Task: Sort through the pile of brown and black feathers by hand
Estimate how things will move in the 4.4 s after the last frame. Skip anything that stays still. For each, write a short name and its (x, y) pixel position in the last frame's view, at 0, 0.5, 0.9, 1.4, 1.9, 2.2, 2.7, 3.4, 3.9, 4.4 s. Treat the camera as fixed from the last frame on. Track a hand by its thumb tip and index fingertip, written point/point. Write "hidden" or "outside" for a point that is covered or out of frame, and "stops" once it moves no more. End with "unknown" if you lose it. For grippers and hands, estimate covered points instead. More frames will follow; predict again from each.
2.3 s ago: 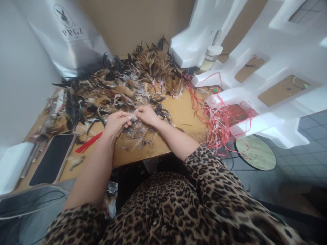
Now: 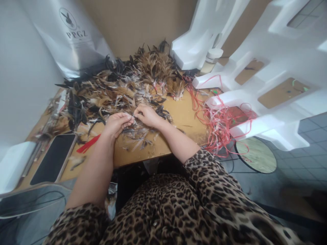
right hand: (136, 114)/(135, 117) (135, 116)/(134, 117) (134, 118)/(133, 119) (133, 117)/(131, 115) (134, 115)/(134, 116) (134, 114)/(135, 115) (133, 115)/(134, 116) (133, 114)/(134, 116) (137, 112)/(137, 113) (144, 121)/(143, 123)

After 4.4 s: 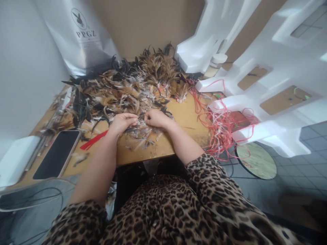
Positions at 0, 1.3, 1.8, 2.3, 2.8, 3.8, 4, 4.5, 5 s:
right hand: (147, 121)/(146, 123) (140, 116)/(139, 117) (138, 119)/(137, 118) (139, 117)/(139, 118) (139, 117)/(139, 120) (135, 120)/(136, 121) (136, 119)/(136, 121) (138, 119)/(137, 119) (137, 121)/(137, 123)

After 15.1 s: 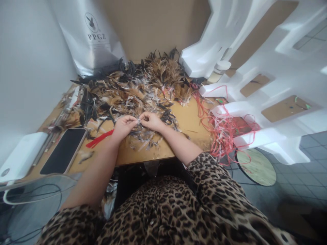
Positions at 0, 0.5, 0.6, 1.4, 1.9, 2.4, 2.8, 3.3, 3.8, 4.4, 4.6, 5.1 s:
left hand: (140, 122)/(137, 122) (138, 121)/(136, 120) (138, 121)/(136, 121) (137, 119)/(135, 119) (136, 118)/(135, 120) (139, 120)/(136, 121) (139, 120)/(137, 121) (136, 115)/(134, 113) (135, 114)/(134, 112) (136, 115)/(135, 115) (137, 115)/(136, 115) (136, 115)/(136, 119)
right hand: (140, 122)/(140, 121) (140, 121)/(140, 121) (141, 121)/(141, 120) (139, 122)/(139, 122) (139, 124)/(139, 123) (140, 123)/(140, 124) (138, 124)/(138, 121) (138, 125)/(138, 124) (138, 124)/(139, 127) (138, 128)/(137, 127) (139, 124)/(139, 125) (138, 129)/(137, 129)

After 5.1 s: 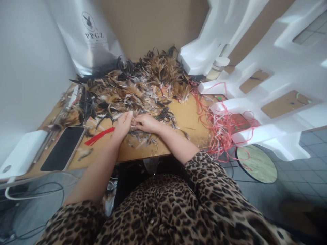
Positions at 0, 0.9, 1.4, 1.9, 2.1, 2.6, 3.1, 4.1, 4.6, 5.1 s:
small bunch of brown feathers: (133, 121) (139, 120) (138, 119) (132, 119) (132, 117) (128, 115) (128, 116) (133, 118) stops
left hand: (134, 112)/(134, 116) (139, 122)/(138, 120) (138, 122)/(137, 119) (133, 118)/(131, 116) (131, 117)/(130, 114) (125, 114)/(123, 112) (125, 114)/(124, 112) (136, 121)/(135, 118) stops
right hand: (136, 126)/(135, 127) (138, 116)/(138, 117) (142, 114)/(143, 114) (138, 122)/(142, 124) (137, 120)/(138, 117) (142, 121)/(141, 121) (127, 123)/(129, 124) (133, 118)/(134, 118) (136, 117)/(132, 115) (137, 116)/(136, 118)

